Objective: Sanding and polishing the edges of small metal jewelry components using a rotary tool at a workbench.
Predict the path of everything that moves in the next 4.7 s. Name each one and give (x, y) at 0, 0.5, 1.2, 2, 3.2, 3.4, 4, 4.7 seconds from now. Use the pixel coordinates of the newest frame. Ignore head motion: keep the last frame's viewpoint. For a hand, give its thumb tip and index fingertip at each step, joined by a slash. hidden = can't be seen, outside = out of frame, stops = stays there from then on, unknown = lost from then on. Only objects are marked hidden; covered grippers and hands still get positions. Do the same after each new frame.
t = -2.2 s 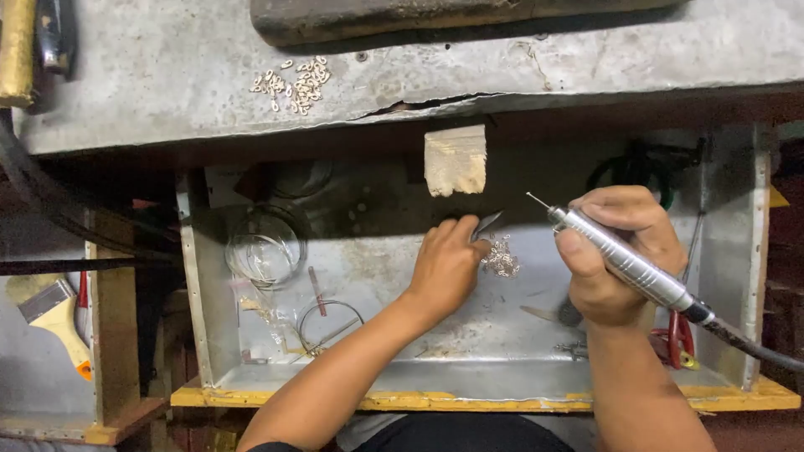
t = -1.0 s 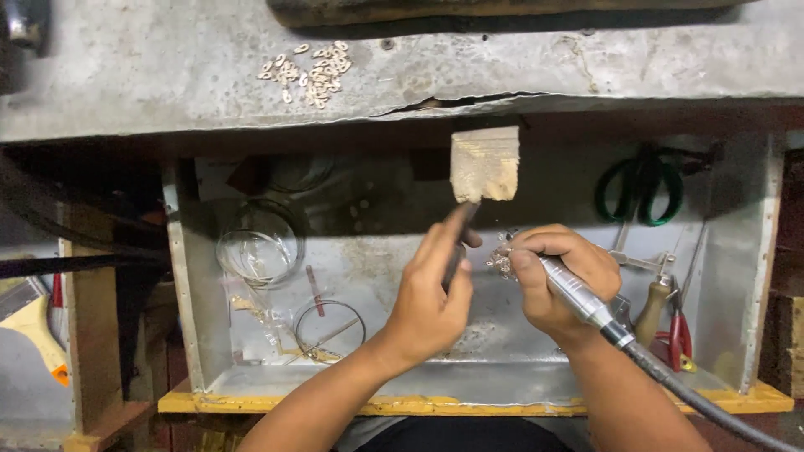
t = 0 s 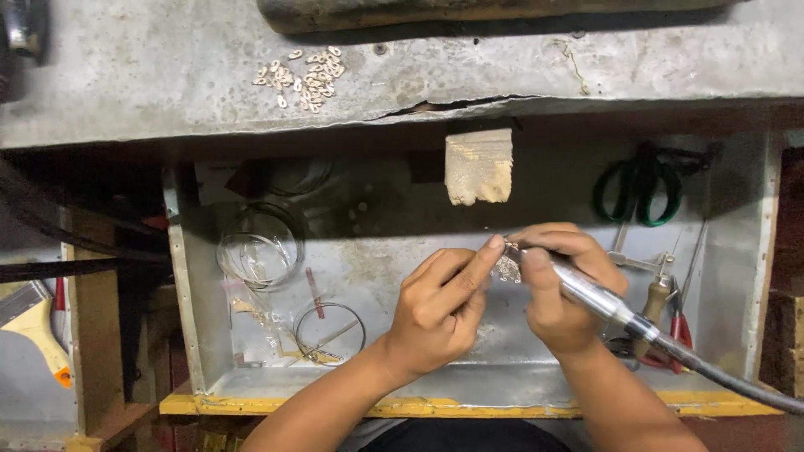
silver rotary tool handpiece: (585, 291) (609, 301) (554, 272) (537, 266) (558, 268) (585, 281) (651, 273) (559, 287)
dark metal tweezers: (466, 277) (402, 246) (400, 231) (398, 214) (263, 164) (277, 207) (486, 218) (438, 241)
small silver clasp: (513, 245) (454, 177) (448, 173) (458, 175) (284, 88) hidden hidden hidden
left hand: (478, 271)/(495, 245) (425, 221)/(439, 166) (407, 220)/(440, 162) (385, 226)/(447, 163) (272, 181)/(274, 80) (313, 238)/(323, 164) (475, 245)/(481, 249) (480, 273)/(482, 272)
right hand: (532, 248)/(528, 245) (520, 257)/(570, 239) (471, 240)/(520, 207) (466, 224)/(507, 204) (477, 215)/(520, 215) (500, 245)/(543, 223) (588, 238)/(619, 226) (480, 267)/(485, 270)

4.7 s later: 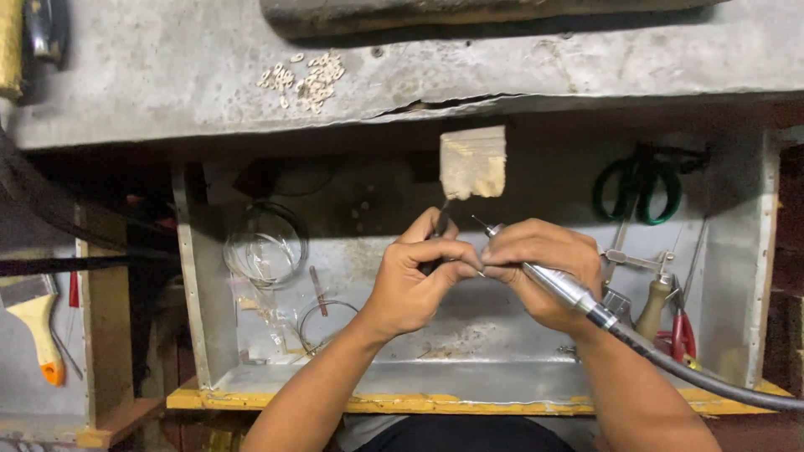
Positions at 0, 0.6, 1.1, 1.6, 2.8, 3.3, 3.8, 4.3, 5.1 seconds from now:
silver rotary tool handpiece: (553, 279) (548, 273) (569, 272) (568, 270) (537, 261) stops
dark metal tweezers: (436, 236) (415, 232) (463, 265) (464, 269) hidden (403, 215) stops
small silver clasp: (481, 272) (486, 250) (507, 239) (501, 237) (455, 173) stops
left hand: (477, 267)/(479, 266) (453, 242)/(416, 192) (461, 257)/(489, 234) (462, 260)/(492, 231) (405, 216)/(443, 162) stops
right hand: (477, 260)/(481, 263) (486, 241)/(490, 247) (514, 232)/(515, 237) (510, 234)/(511, 238) (463, 220)/(502, 205) (467, 214)/(503, 204) (465, 216)/(502, 206) (463, 210)/(502, 207) (464, 204)/(499, 202)

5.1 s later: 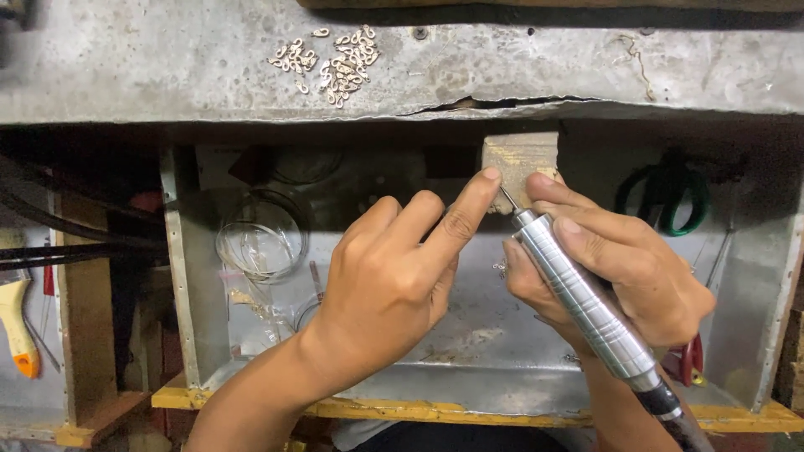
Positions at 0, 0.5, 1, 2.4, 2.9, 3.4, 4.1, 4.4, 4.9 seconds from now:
silver rotary tool handpiece: (584, 296) (587, 296) (594, 299) (620, 313) (735, 323) (695, 297) (573, 316) (563, 305) (613, 292)
dark metal tweezers: (435, 229) (437, 228) (436, 228) (275, 180) (417, 254) (513, 221) (441, 235) (440, 243) (471, 280)
small silver clasp: hidden hidden hidden hidden hidden hidden (494, 288) (492, 298) (535, 250)
left hand: (434, 225)/(489, 176) (431, 220)/(491, 176) (428, 225)/(490, 178) (287, 186)/(277, 74) (458, 287)/(455, 273) (504, 246)/(501, 254) (490, 279)/(491, 282) (490, 296)/(490, 299) (476, 276)/(487, 232)
right hand: (503, 221)/(554, 228) (503, 229)/(556, 228) (504, 234)/(565, 235) (533, 250)/(579, 253) (646, 271)/(695, 254) (613, 251)/(662, 238) (495, 285)/(494, 280) (489, 298)/(484, 279) (544, 250)/(545, 252)

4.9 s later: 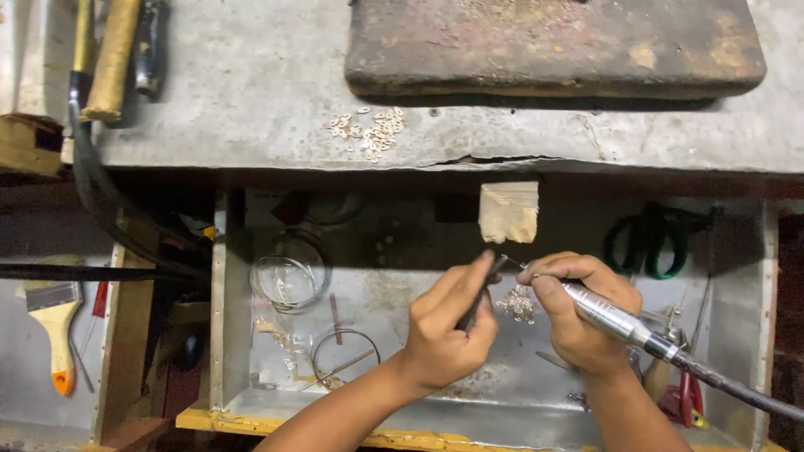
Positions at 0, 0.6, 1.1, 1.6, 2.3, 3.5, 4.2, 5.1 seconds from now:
silver rotary tool handpiece: (595, 309) (593, 305) (602, 305) (603, 307) (619, 313) (565, 301) stops
dark metal tweezers: (477, 298) (490, 307) (496, 310) (513, 300) (473, 281) hidden hidden hidden
small silver clasp: (530, 275) (531, 273) (542, 285) (538, 291) (507, 254) (492, 215) stops
left hand: (481, 296)/(489, 256) (492, 300)/(516, 268) (489, 303)/(527, 279) (502, 295)/(525, 285) (472, 278)/(493, 252) (441, 245)/(483, 202) stops
right hand: (537, 274)/(538, 277) (530, 278)/(535, 275) (534, 294)/(543, 278) (537, 297)/(546, 289) (575, 287)/(575, 268) (496, 261)/(541, 248) stops

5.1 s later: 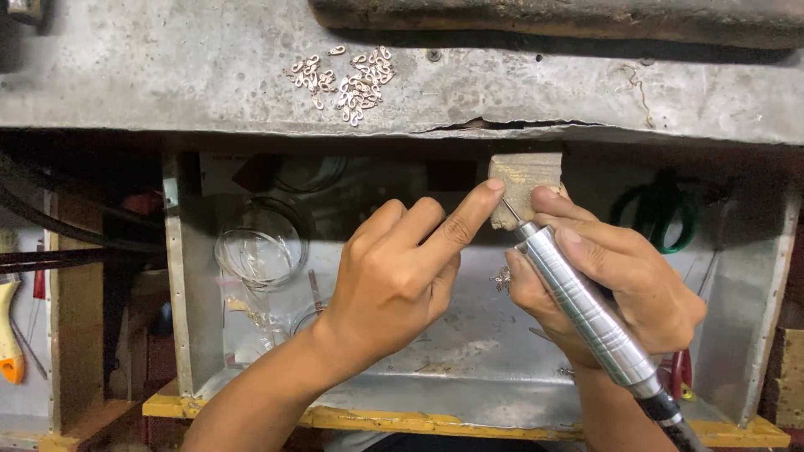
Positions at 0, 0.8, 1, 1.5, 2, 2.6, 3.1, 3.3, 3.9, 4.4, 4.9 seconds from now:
silver rotary tool handpiece: (587, 308) (589, 308) (609, 308) (632, 327) (697, 313) (669, 311) (562, 325) (558, 317) (602, 310) (602, 315) (657, 348)
dark metal tweezers: hidden hidden hidden (250, 222) (493, 243) (508, 235) (450, 262) (445, 261) (509, 293) (496, 308) (441, 269)
small silver clasp: hidden hidden hidden hidden hidden hidden (496, 284) (500, 278) (539, 271) (536, 277) (501, 208)
left hand: (435, 226)/(493, 185) (437, 222)/(493, 185) (436, 230)/(490, 184) (270, 201)/(253, 69) (500, 264)/(496, 270) (518, 265)/(515, 266) (491, 278)/(489, 282) (483, 271)/(484, 241) (485, 289)/(524, 270) (481, 298)/(526, 275) (460, 243)/(494, 196)
right hand: (503, 248)/(558, 242) (505, 252)/(560, 247) (516, 266)/(578, 246) (539, 280)/(588, 268) (633, 267)/(670, 262) (604, 254)/(626, 257) (502, 284)/(499, 292) (501, 276)/(506, 279) (542, 275)/(543, 273) (541, 281)/(539, 277) (566, 291)/(624, 283)

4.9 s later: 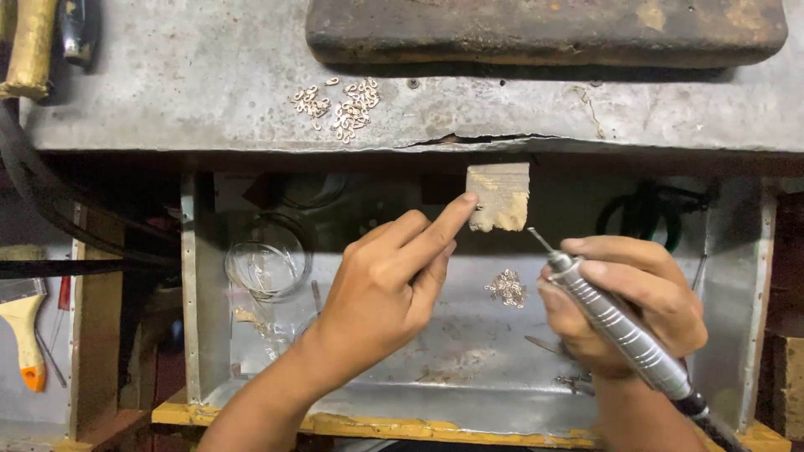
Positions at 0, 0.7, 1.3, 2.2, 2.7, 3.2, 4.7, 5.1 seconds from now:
silver rotary tool handpiece: (621, 329) (560, 294) (555, 292) (556, 293) (557, 293) (558, 294) (590, 307) (677, 336)
dark metal tweezers: (427, 262) hidden hidden hidden hidden hidden (244, 120) (245, 188)
left hand: (444, 240)/(470, 196) (430, 230)/(469, 190) (429, 227)/(469, 192) (427, 231)/(469, 192) (428, 230)/(470, 191) (427, 228)/(472, 191) (345, 152)/(292, 70) (336, 193)/(325, 198)
right hand: (542, 283)/(589, 271) (483, 258)/(535, 239) (484, 252)/(529, 237) (487, 242)/(531, 235) (486, 242)/(530, 238) (487, 240)/(531, 239) (512, 253)/(554, 255) (610, 298)/(650, 285)

